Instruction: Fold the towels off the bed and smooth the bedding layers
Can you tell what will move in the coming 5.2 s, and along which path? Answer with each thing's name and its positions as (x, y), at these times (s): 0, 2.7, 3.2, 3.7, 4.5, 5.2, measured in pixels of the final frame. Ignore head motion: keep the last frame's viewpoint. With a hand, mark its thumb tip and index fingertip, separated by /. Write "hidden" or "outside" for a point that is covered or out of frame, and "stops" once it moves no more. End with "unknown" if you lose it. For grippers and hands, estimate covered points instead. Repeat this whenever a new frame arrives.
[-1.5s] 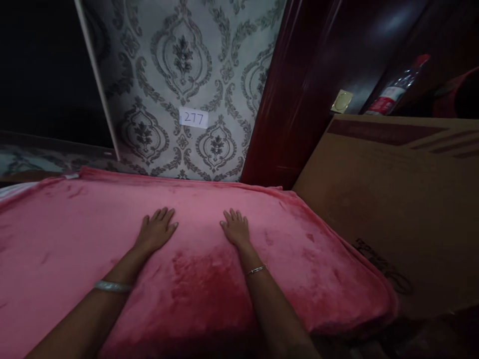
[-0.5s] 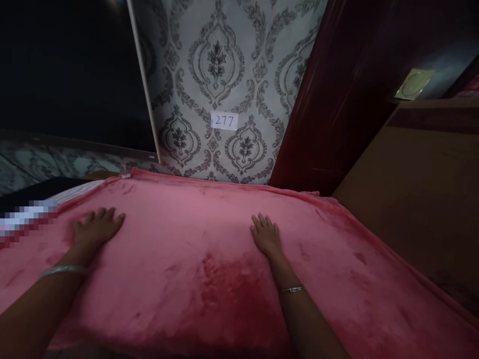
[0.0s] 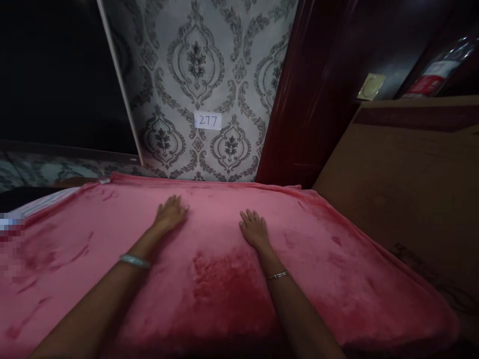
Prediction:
right hand: (241, 222)/(241, 213) (336, 259)/(337, 248) (244, 281)/(239, 257) (238, 289)/(234, 264) (221, 288)/(214, 293) (223, 272)/(220, 276)

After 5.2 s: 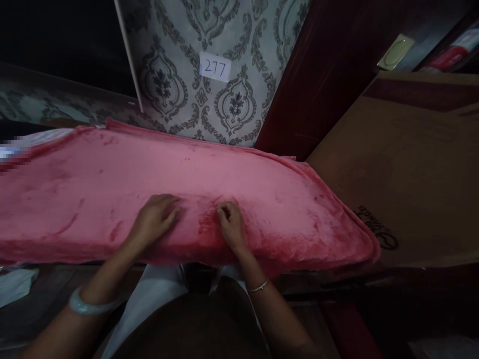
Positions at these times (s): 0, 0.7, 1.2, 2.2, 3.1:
left hand: (184, 208)/(188, 203) (212, 215)/(214, 216) (207, 208)/(205, 215) (210, 209)/(202, 215) (175, 243)/(169, 255)
right hand: (220, 210)/(217, 213) (218, 210)/(216, 214) (213, 218)/(210, 217) (215, 216)/(211, 218) (229, 207)/(222, 203)

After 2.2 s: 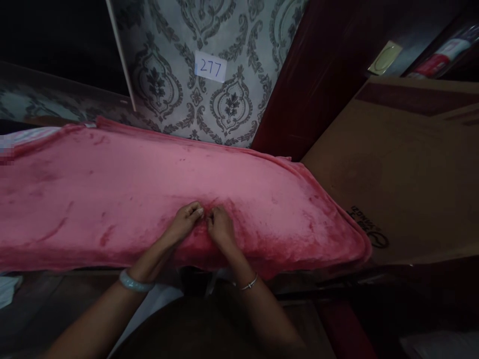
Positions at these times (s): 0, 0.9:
left hand: (206, 211)/(198, 217) (170, 248)/(164, 260)
right hand: (211, 217)/(208, 220) (226, 209)/(218, 204)

